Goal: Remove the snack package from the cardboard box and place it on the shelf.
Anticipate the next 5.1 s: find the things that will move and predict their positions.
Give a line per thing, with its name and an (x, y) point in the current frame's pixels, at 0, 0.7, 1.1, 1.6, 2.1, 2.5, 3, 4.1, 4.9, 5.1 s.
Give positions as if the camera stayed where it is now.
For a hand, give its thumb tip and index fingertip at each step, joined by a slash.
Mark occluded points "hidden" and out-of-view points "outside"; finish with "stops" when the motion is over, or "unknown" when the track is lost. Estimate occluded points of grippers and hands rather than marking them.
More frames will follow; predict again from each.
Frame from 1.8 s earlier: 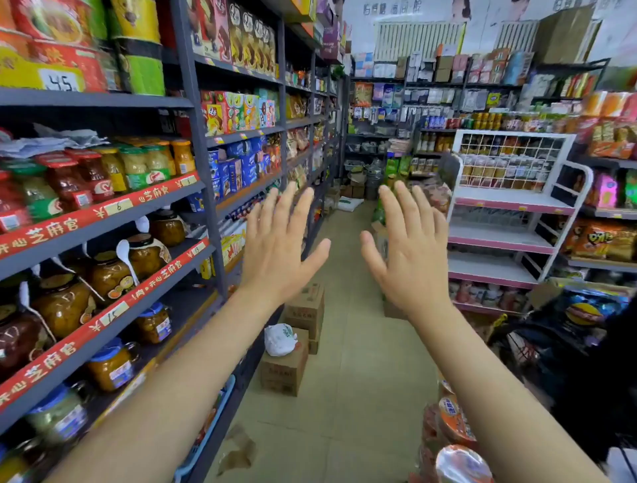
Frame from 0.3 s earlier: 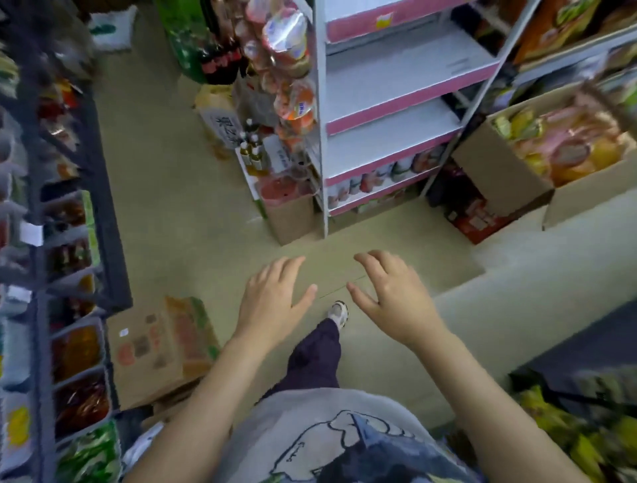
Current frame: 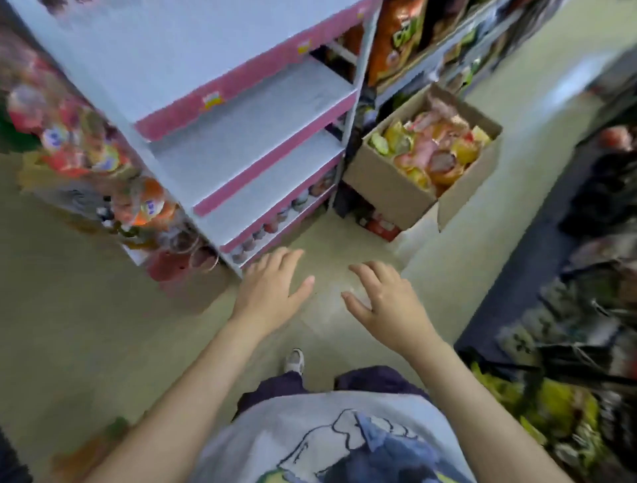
red-edged clear jelly snack bag: (438, 124) (438, 124) (438, 124) (437, 126) (434, 114) (445, 122) (428, 135) (409, 140) (399, 143) (396, 146)
red-edged clear jelly snack bag: hidden hidden hidden hidden hidden hidden (468, 92) (447, 92) (439, 97) (441, 95)
left hand: (312, 273)/(301, 247) (446, 114)/(436, 108) (449, 102)/(439, 95) (459, 106)/(446, 119) (462, 89)/(454, 95) (461, 73)/(435, 99) (445, 102)/(428, 104) (428, 101)/(411, 118) (434, 98)/(414, 127) (437, 100)/(412, 132)
right hand: (345, 293)/(353, 269) (472, 127)/(476, 123) (468, 109)/(470, 116) (455, 121)/(457, 131) (459, 103)/(455, 114) (477, 91)/(470, 90) (450, 100)/(447, 103) (452, 102)/(452, 97) (447, 124)/(451, 118) (443, 122)/(445, 120)

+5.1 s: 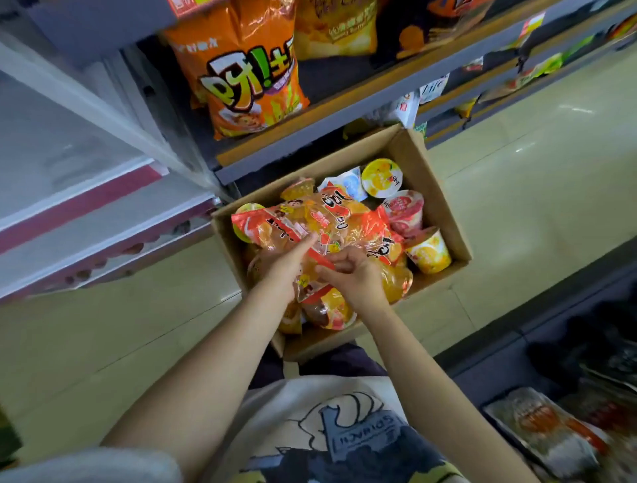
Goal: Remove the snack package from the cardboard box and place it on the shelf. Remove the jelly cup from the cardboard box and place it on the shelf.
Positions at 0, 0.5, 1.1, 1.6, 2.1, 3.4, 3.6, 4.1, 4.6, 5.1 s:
red-edged clear jelly snack bag: (271, 241) (272, 249) (258, 245) (116, 273) outside outside outside outside stops
red-edged clear jelly snack bag: (323, 227) (329, 226) (324, 225) (210, 296) outside outside outside outside stops
left hand: (323, 224)/(288, 240) (312, 253)/(287, 237) (290, 243)/(257, 225) (94, 277)/(81, 255) outside outside outside outside (256, 296)/(236, 278) (278, 292)/(247, 275)
right hand: (317, 270)/(328, 264) (351, 234)/(347, 259) (337, 228)/(333, 243) (210, 292)/(233, 283) outside outside outside outside (301, 282)/(314, 261) (294, 266)/(305, 248)

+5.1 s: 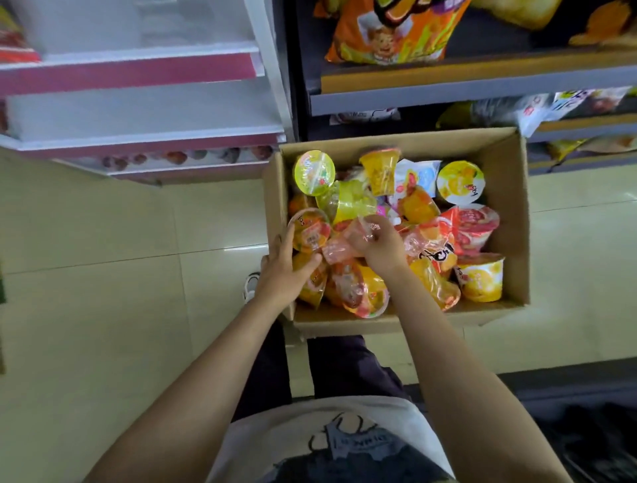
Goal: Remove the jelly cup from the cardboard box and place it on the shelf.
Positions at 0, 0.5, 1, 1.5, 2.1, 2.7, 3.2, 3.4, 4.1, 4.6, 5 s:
tall pink jelly cup: (348, 239) (296, 253) (289, 248) (277, 235) outside hidden hidden hidden outside stops
tall green jelly cup: (350, 202) (350, 202) (342, 201) (345, 216) outside hidden hidden hidden hidden hidden hidden
left hand: (321, 252)/(292, 223) (318, 267)/(300, 249) (301, 237)/(297, 240) (285, 212)/(284, 217) unknown
right hand: (346, 233)/(362, 220) (325, 218)/(329, 218) (319, 213)/(359, 196) (333, 182)/(366, 192) unknown

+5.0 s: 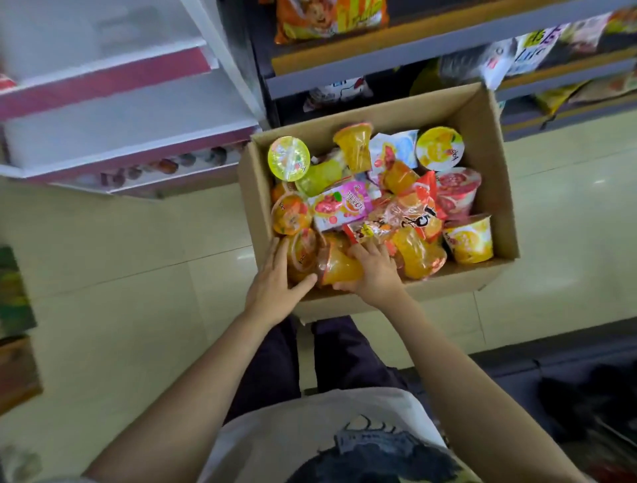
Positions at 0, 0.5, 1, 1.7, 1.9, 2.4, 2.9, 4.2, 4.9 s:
tall orange jelly cup with red lid: (338, 264) (362, 244) (351, 272) (289, 246) (159, 209) hidden outside outside outside
tall orange jelly cup with red lid: (418, 254) (418, 254) (403, 247) (353, 212) (238, 152) outside outside outside outside
round orange jelly cup: hidden hidden hidden (347, 270) (347, 270) hidden hidden hidden (329, 260)
left hand: (316, 273)/(287, 234) (358, 217)/(349, 222) (356, 224)/(357, 234) (266, 187)/(308, 207) (98, 149)/(179, 178) unknown
right hand: (335, 284)/(347, 251) (352, 256)/(361, 251) (400, 255)/(419, 234) (375, 193)/(380, 198) (241, 135)/(269, 156) unknown

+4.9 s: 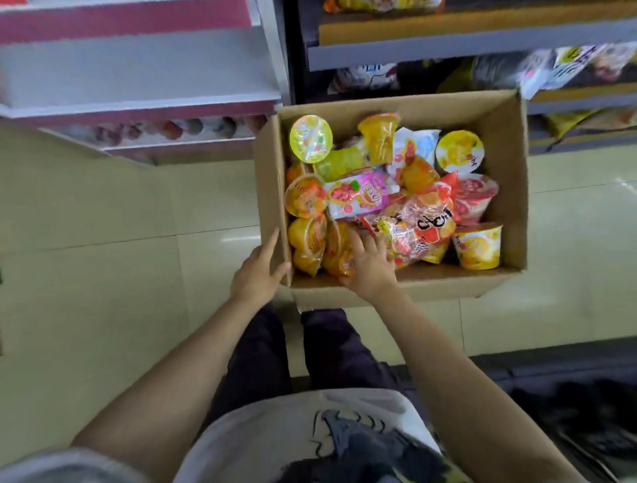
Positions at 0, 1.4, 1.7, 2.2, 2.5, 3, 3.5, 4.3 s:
round orange jelly cup: (340, 249) (253, 268) (256, 266) (225, 220) outside hidden hidden hidden
round orange jelly cup: (308, 235) (306, 244) (311, 251) (302, 202) outside hidden hidden outside
left hand: (289, 260)/(274, 226) (259, 259)/(254, 256) (262, 257)/(256, 254) (231, 207)/(232, 206) outside unknown
right hand: (342, 276)/(351, 229) (301, 241)/(313, 224) (303, 253)/(315, 227) (295, 197)/(301, 193) outside unknown

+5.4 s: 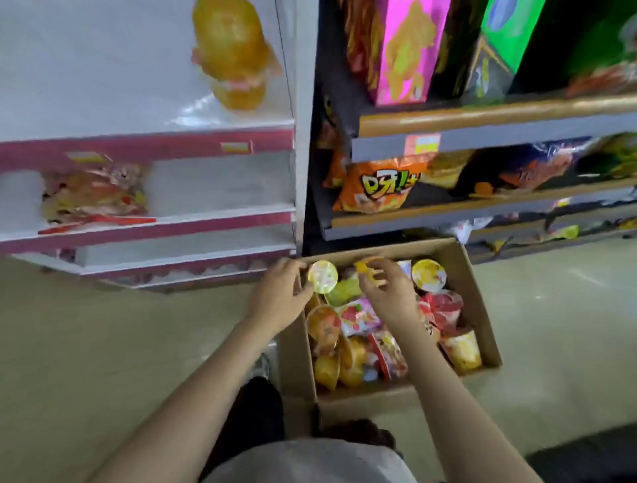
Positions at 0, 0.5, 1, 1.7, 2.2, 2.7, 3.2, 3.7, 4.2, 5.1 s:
round orange jelly cup: (352, 354) (352, 354) (352, 354) (297, 340) (289, 359) (312, 313) (267, 210) (98, 93) (87, 62) (158, 93)
round orange jelly cup: (323, 325) (323, 325) (323, 325) (324, 321) (323, 326) (353, 280) (294, 151) (100, 38) (92, 17) (158, 49)
left hand: (313, 279)/(305, 264) (337, 359)/(312, 326) (337, 359)/(313, 326) (306, 337)/(304, 333) (285, 350)/(287, 348) (304, 295)/(316, 301) (230, 124)/(282, 141) outside/(75, 14) outside (128, 81)/(115, 36)
right hand: (361, 274)/(367, 267) (359, 353)/(362, 331) (353, 369)/(354, 335) (338, 337)/(337, 316) (330, 331)/(331, 339) (353, 297)/(373, 294) (288, 217)/(306, 116) outside (7, 52)/outside (133, 87)/outside

